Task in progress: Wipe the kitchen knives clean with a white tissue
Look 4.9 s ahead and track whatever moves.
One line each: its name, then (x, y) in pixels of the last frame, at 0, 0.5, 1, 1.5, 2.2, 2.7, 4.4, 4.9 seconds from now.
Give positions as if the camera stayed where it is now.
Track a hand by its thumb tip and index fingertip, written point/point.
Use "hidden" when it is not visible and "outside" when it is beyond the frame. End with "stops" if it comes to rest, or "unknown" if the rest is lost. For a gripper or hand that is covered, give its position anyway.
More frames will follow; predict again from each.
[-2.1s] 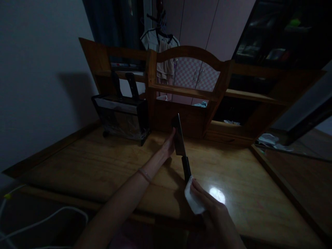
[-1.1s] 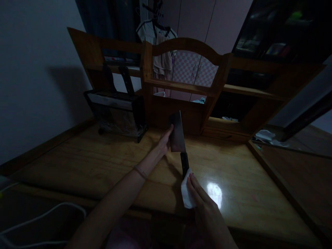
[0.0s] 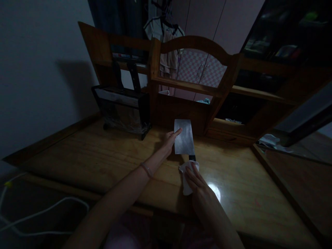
steel cleaver with black handle: (185, 145) (186, 142) (187, 142) (189, 144) (190, 144) (177, 142) (175, 151) (173, 143)
white tissue: (188, 176) (191, 153) (191, 154) (206, 155) (199, 157) (185, 159) (192, 169) (178, 162)
left hand: (182, 130)/(180, 136) (184, 131)/(180, 138) (184, 131)/(181, 138) (186, 131)/(186, 135) (186, 132)/(188, 133) (180, 128)/(184, 135) (184, 135)/(179, 140) (181, 131)/(185, 133)
right hand: (199, 192)/(183, 172) (197, 168)/(189, 153) (196, 168)/(189, 155) (213, 160)/(203, 156) (209, 165)/(198, 159) (192, 172)/(186, 159) (196, 176)/(191, 167) (178, 182)/(172, 163)

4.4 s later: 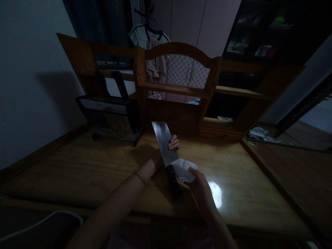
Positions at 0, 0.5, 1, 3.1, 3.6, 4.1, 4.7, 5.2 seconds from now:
steel cleaver with black handle: (168, 154) (165, 146) (164, 143) hidden (175, 151) (182, 150) (235, 161) (224, 175)
white tissue: (184, 170) (169, 165) (168, 165) (187, 185) (191, 178) (190, 192) (257, 182) (314, 116)
left hand: (175, 137)/(170, 142) (172, 133)/(176, 135) (172, 133)/(176, 133) unknown
right hand: (188, 176)/(183, 168) (170, 184)/(163, 166) (168, 184)/(160, 166) (185, 206)/(177, 187) (185, 181)/(186, 177) (192, 183)/(193, 183) (239, 168)/(241, 166) (293, 128)/(298, 117)

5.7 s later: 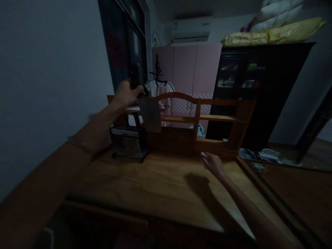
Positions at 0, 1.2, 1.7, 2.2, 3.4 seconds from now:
steel cleaver with black handle: (148, 107) (130, 110) (128, 110) stops
white tissue: (204, 155) (194, 167) stops
left hand: (145, 85)/(143, 90) (129, 88)/(125, 96) (128, 89)/(123, 96) (128, 88)/(124, 95) (122, 89)/(118, 96)
right hand: (203, 157)/(204, 159) (195, 170)/(194, 168) stops

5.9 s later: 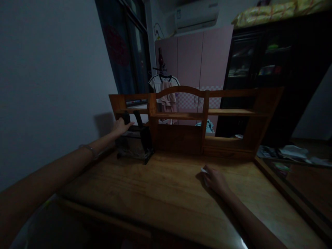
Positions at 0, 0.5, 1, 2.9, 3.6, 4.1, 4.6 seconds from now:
cleaver with blade hole and riveted black handle: (139, 119) (139, 119) (139, 121) hidden (184, 152) (189, 161) (191, 168)
white tissue: (204, 171) (204, 171) (204, 170) (206, 173) (216, 165) (209, 167) (218, 185)
right hand: (205, 174)/(204, 172) (205, 175)/(204, 172) (205, 174)/(204, 172) (206, 173)/(204, 171) (216, 161)/(212, 163) (201, 171)/(201, 173) (208, 169)/(211, 176)

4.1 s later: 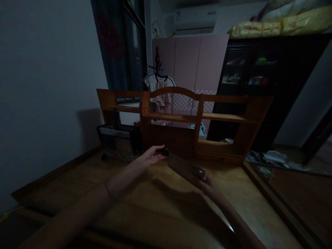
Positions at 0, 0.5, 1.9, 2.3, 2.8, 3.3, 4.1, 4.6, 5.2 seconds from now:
cleaver with blade hole and riveted black handle: (181, 166) (182, 173) (183, 184) (183, 186) (183, 191) (183, 188) (181, 192) (183, 191) (180, 194)
white tissue: (201, 174) (210, 193) hidden (206, 164) (181, 155) (195, 165) (183, 165) (192, 167) (182, 165)
left hand: (165, 147)/(166, 146) (156, 148)/(162, 156) (182, 174)/(185, 175) (183, 176)/(187, 176) (185, 179)/(186, 179) (184, 180)/(187, 180) stops
right hand: (193, 177)/(193, 179) (200, 175)/(203, 183) unknown

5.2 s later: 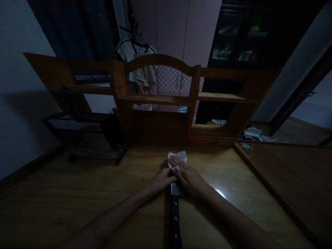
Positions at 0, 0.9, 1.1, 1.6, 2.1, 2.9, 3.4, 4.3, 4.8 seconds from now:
white tissue: (177, 159) (190, 160) (192, 159) (194, 150) (183, 155) (181, 155) (186, 158) (182, 159) (194, 159)
right hand: (177, 171)/(171, 159) (186, 165)/(189, 172) (187, 166)/(190, 172) (199, 152)/(190, 149) (178, 168)/(176, 154) (181, 166)/(176, 153) (183, 167)/(178, 158) (181, 171)/(174, 160) (190, 164)/(189, 164)

